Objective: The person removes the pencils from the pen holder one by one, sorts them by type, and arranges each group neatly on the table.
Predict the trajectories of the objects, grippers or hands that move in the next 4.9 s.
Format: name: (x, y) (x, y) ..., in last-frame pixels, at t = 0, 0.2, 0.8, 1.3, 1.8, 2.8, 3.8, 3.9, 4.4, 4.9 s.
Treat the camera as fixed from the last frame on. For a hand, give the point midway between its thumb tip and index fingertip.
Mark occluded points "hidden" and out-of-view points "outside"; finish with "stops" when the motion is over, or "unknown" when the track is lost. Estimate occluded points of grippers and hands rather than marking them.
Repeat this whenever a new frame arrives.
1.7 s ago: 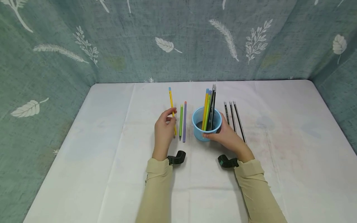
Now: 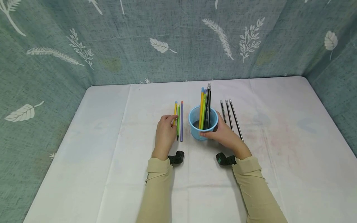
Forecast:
left hand: (169, 121) (169, 121) (170, 118) (172, 114) (184, 110) (194, 116) (197, 120) unknown

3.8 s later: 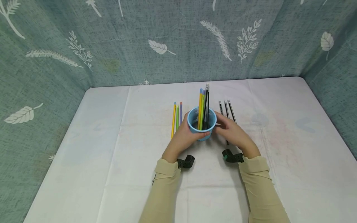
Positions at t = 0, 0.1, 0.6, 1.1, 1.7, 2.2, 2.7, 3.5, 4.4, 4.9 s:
black pencil with silver end: (207, 107) (207, 107) (207, 107) (207, 107) (207, 107) (207, 107) (208, 108) (213, 111) (237, 103) (257, 100)
right hand: (203, 118) (205, 116) (205, 109) (201, 111) (201, 112) (200, 113) (201, 111) (200, 114) (223, 102) (243, 97)

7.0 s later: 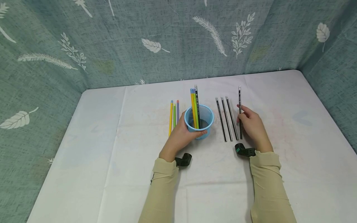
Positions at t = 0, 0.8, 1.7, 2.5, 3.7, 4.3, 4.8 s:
left hand: (193, 120) (192, 120) (193, 119) (193, 119) (191, 119) (190, 120) (184, 121)
right hand: (231, 109) (232, 113) (229, 110) (216, 105) (192, 114) stops

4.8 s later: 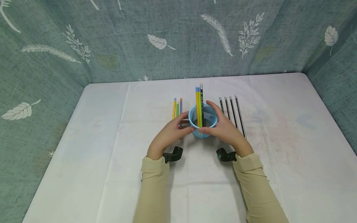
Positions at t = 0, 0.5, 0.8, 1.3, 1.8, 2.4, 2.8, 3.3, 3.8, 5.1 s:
yellow pencil with blue eraser: (197, 108) (197, 108) (197, 108) (198, 107) (195, 109) (200, 113) (199, 113) (197, 112) (193, 110) (165, 104)
left hand: (188, 119) (182, 110) (187, 106) (198, 110) (193, 111) (195, 116) (194, 117) (193, 116) (190, 115) (161, 102)

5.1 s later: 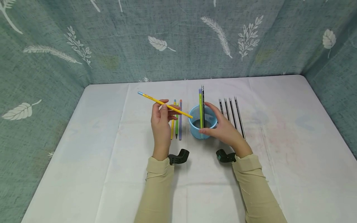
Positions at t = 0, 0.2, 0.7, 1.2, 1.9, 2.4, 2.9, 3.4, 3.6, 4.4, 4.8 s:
yellow pencil with blue eraser: (165, 105) (162, 106) (164, 106) (166, 108) (167, 109) (169, 113) (170, 115) (171, 119) (172, 119) (172, 115) (172, 115)
left hand: (161, 103) (157, 102) (161, 101) (161, 102) (161, 110) (164, 114) (163, 117) (164, 120) (164, 120) (165, 117) (168, 111)

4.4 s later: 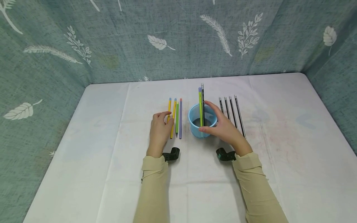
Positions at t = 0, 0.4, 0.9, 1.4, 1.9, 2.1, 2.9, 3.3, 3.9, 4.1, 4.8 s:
black pencil with white markings: (204, 105) (204, 105) (204, 105) (204, 105) (204, 105) (204, 105) (204, 105) (204, 105) (207, 108) stops
left hand: (165, 116) (168, 110) (176, 108) (186, 109) (193, 113) (194, 116) (197, 115) (199, 117) (201, 119) stops
right hand: (195, 114) (195, 114) (195, 114) (195, 114) (195, 114) (196, 114) (197, 108) (197, 107) (198, 108) stops

